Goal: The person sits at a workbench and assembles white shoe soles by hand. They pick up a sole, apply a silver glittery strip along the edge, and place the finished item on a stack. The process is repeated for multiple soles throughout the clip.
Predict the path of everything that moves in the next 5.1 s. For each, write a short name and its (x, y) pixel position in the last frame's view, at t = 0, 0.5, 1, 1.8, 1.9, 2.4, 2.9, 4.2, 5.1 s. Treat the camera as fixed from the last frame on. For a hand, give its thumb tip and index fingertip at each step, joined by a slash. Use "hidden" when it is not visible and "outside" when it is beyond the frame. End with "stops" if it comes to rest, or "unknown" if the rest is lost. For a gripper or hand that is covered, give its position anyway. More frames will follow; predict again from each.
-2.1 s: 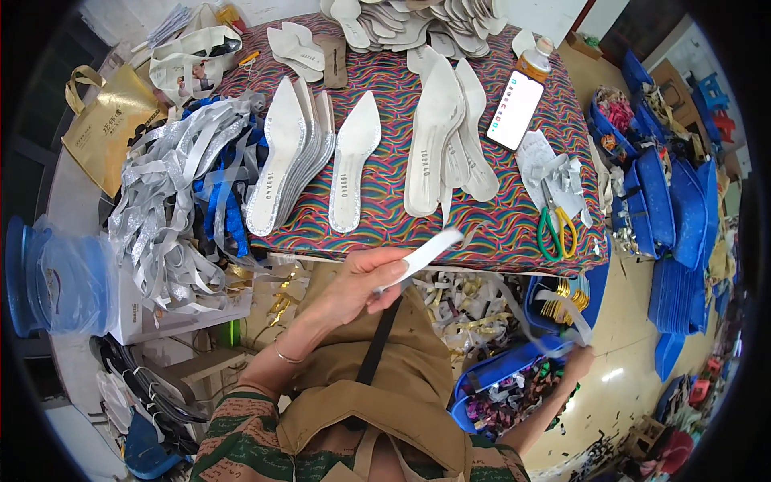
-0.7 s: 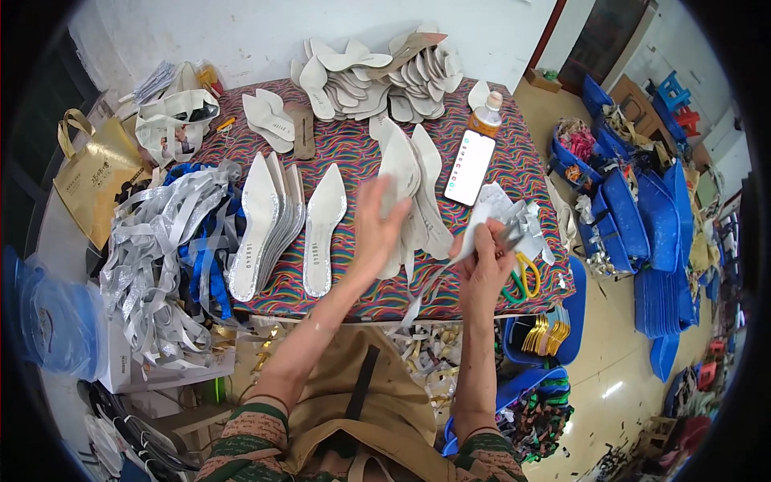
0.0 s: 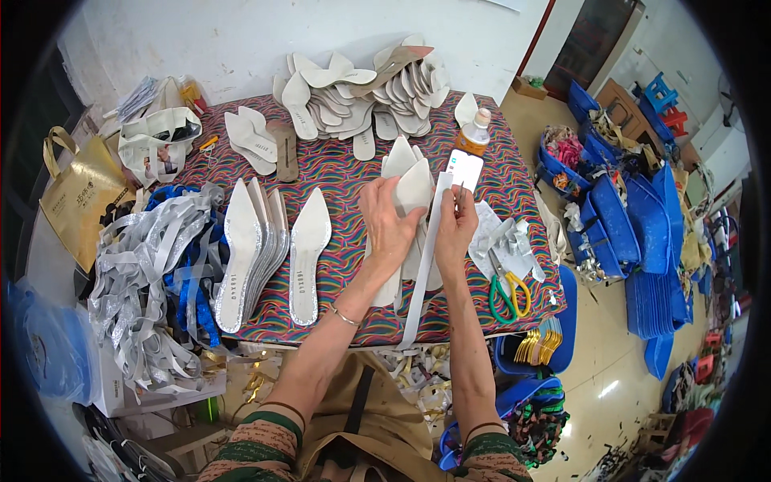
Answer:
white pointed shoe sole: (410, 205) (418, 216) (402, 237) (396, 234) (396, 236) (381, 254) (291, 239) (380, 361) (373, 347)
long silver glittery strip: (426, 259) (434, 264) (424, 273) (418, 287) (416, 286) (400, 281) (491, 316) (440, 341) (424, 363)
left hand: (419, 211)/(399, 180) (428, 215)/(408, 197) (411, 203)/(404, 199) (403, 199)/(400, 200) (402, 200)/(401, 201) (383, 214)/(381, 203) (322, 246)/(328, 223) (402, 348)/(409, 338) (405, 335)/(406, 317)
right hand: (449, 194)/(444, 192) (467, 190)/(458, 184) (443, 192)/(441, 191) (434, 186)/(431, 189) (434, 185)/(430, 187) (408, 186)/(404, 187) (522, 277)/(513, 268) (442, 348)/(442, 335) (427, 332)/(427, 323)

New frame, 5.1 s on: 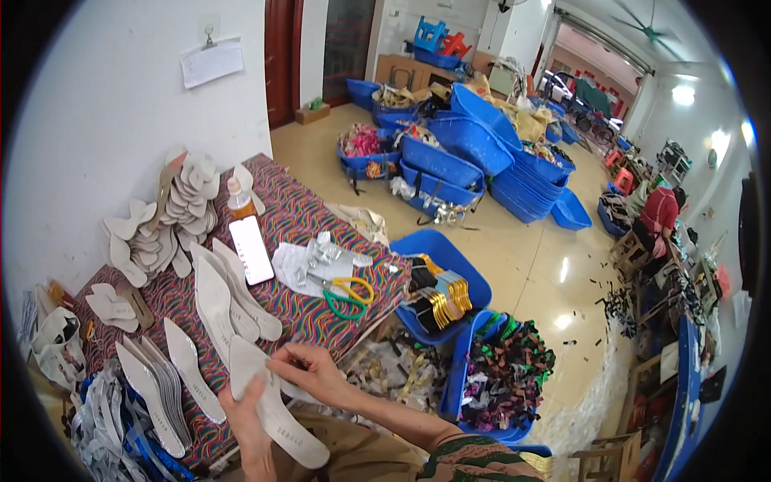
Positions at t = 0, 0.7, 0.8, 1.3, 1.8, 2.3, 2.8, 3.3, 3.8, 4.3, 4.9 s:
white pointed shoe sole: (267, 404) (259, 403) (261, 401) (251, 394) (246, 385) (257, 387) (263, 388) (209, 376) (205, 385) (209, 393) (284, 422)
long silver glittery strip: (295, 390) (273, 373) (275, 373) (266, 378) (262, 372) (278, 373) (282, 375) (278, 389) (306, 416) (278, 402) (295, 413)
left hand: (261, 379)/(258, 367) (245, 382)/(250, 370) (248, 383)/(252, 371) (241, 376)/(246, 368) (242, 384)/(257, 372) (274, 399)/(281, 388) (278, 399)/(279, 387) (229, 373)/(224, 355) (208, 373)/(212, 354) (242, 392)/(245, 388) (310, 438)/(301, 424)
right hand: (275, 368)/(273, 361) (288, 411)/(281, 407) (288, 409)/(279, 403) (287, 416)/(271, 398) (274, 396)/(268, 387) (281, 392)/(277, 387) (273, 390)/(269, 380) (319, 399)/(291, 378) (317, 431)/(300, 410) (294, 411)/(290, 400) (307, 415)/(298, 403)

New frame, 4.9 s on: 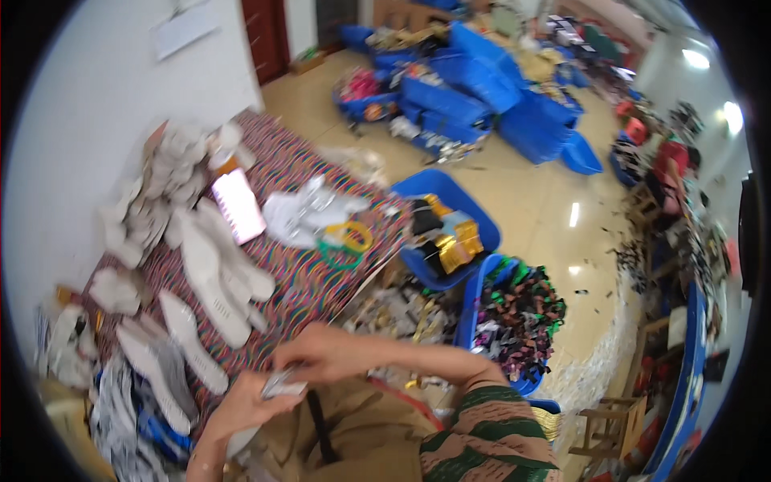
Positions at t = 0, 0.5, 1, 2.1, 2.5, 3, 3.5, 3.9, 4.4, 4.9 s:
white pointed shoe sole: (275, 392) (263, 399) (242, 391) (202, 352) (160, 386) (202, 393) (214, 385) (215, 385) (209, 389) (229, 389)
long silver glittery strip: (284, 382) (337, 371) (308, 381) (319, 370) (333, 321) (296, 287) (275, 310) (276, 304) (282, 288) (282, 288)
left hand: (302, 407)/(295, 391) (292, 398)/(296, 388) (216, 351)/(239, 341) (218, 332)/(227, 331) (140, 366)/(144, 364) (183, 374)/(188, 371) (195, 359)/(199, 353) (190, 364)/(197, 360) (214, 367)/(219, 357) (230, 365)/(234, 352)
right hand: (297, 383)/(287, 370) (335, 360)/(333, 352) (296, 389)/(294, 384) (313, 382)/(308, 377) (430, 244)/(439, 251) (317, 109)/(329, 105) (247, 373)/(239, 375) (243, 370)/(241, 367) (246, 359)/(267, 371) (258, 376)/(270, 373)

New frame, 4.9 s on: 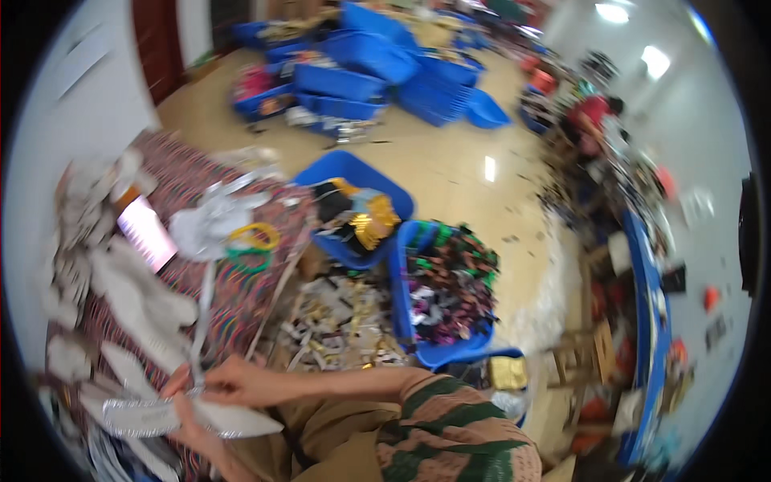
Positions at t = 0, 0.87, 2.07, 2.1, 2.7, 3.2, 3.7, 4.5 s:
white pointed shoe sole: (187, 418) (234, 376) (213, 385) (210, 388) (151, 410) (118, 372) stops
long silver glittery strip: (205, 307) (205, 307) (205, 307) (205, 307) (205, 307) (212, 312) (188, 341) (210, 362)
small silver strip offcut: hidden hidden hidden hidden hidden (213, 355) (220, 310) (240, 300)
left hand: (180, 393)/(180, 379) (267, 400)/(255, 379) (191, 381)/(241, 359) (192, 383)/(239, 363) (163, 409)/(160, 399) (179, 387)/(160, 378) (173, 403)/(166, 401) unknown
right hand: (209, 397)/(220, 392) (210, 343)/(231, 337) (198, 318)/(202, 326) (198, 321)/(203, 331) (203, 389)/(214, 401) (221, 348)/(207, 340) (247, 325)/(231, 320) (333, 240)/(313, 226)

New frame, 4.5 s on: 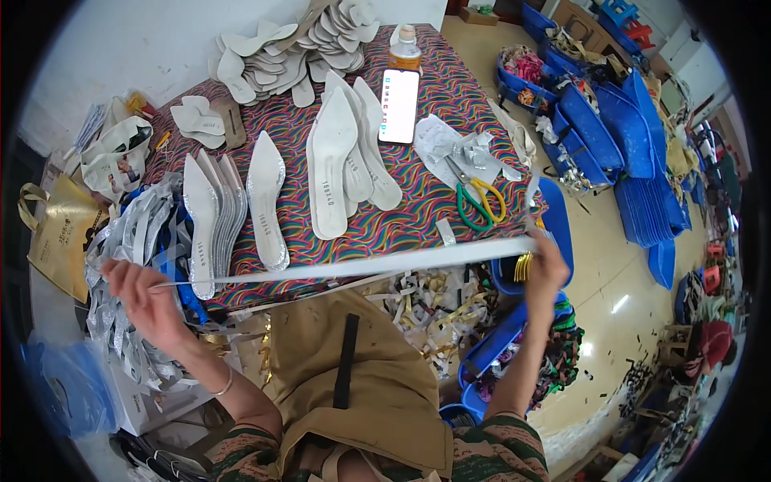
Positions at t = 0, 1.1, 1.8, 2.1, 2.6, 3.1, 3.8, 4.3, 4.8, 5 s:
white pointed shoe sole: (329, 163) (329, 163) (330, 160) (330, 164) (331, 163) (313, 191) (319, 204) (324, 209) (308, 200) (308, 198)
long silver glittery strip: (385, 263) (353, 249) (346, 253) (343, 254) (326, 230) (360, 239) (368, 218) (373, 231) (389, 202) (382, 235)
white pointed shoe sole: hidden hidden hidden hidden (364, 129) (322, 122) (333, 167) stops
left hand: (108, 271)/(105, 275) (341, 181)/(318, 160) (355, 122)/(338, 87) (349, 127)/(339, 100) (351, 109)/(333, 104) (318, 145)/(302, 130) (334, 178)/(316, 169) (342, 192)/(326, 189) (287, 185)/(276, 165) (287, 167)/(278, 151)
right hand: (536, 256)/(535, 233) (352, 226)/(352, 218) (333, 229)/(335, 218) (332, 231)/(331, 217) (334, 236)/(333, 227) (366, 206)/(355, 207) (344, 161)/(338, 143) (347, 160)/(344, 146) (388, 145)/(377, 149) (378, 208)/(368, 214)

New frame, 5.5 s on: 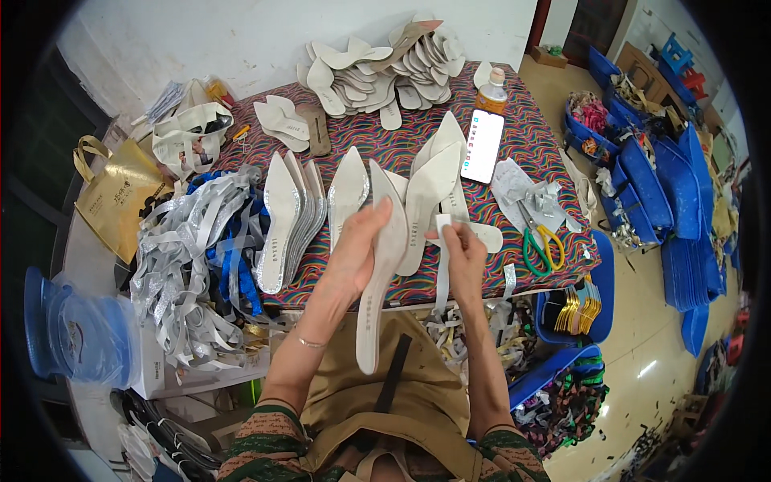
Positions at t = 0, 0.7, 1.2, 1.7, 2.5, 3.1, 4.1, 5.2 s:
white pointed shoe sole: (381, 265) (404, 306) (412, 314) (407, 299) (430, 288) (423, 286) (376, 247) (366, 279)
long silver glittery strip: (442, 265) (447, 278) (445, 311) (436, 283) (444, 316) (445, 302) (425, 332) (453, 308)
left hand: (383, 203)/(404, 206) (413, 278)/(416, 264) (424, 285)/(426, 276) (419, 282)/(422, 273) (433, 287)/(442, 268) (431, 296)/(444, 305) (410, 268)/(416, 263) (420, 389)/(428, 365)
right hand: (447, 230)/(441, 228) (448, 291)/(448, 284) (456, 294)/(456, 292) (441, 299)/(436, 295) (442, 301)/(437, 301) (449, 314)/(453, 303) (438, 351)/(428, 326) (462, 326)/(459, 316)

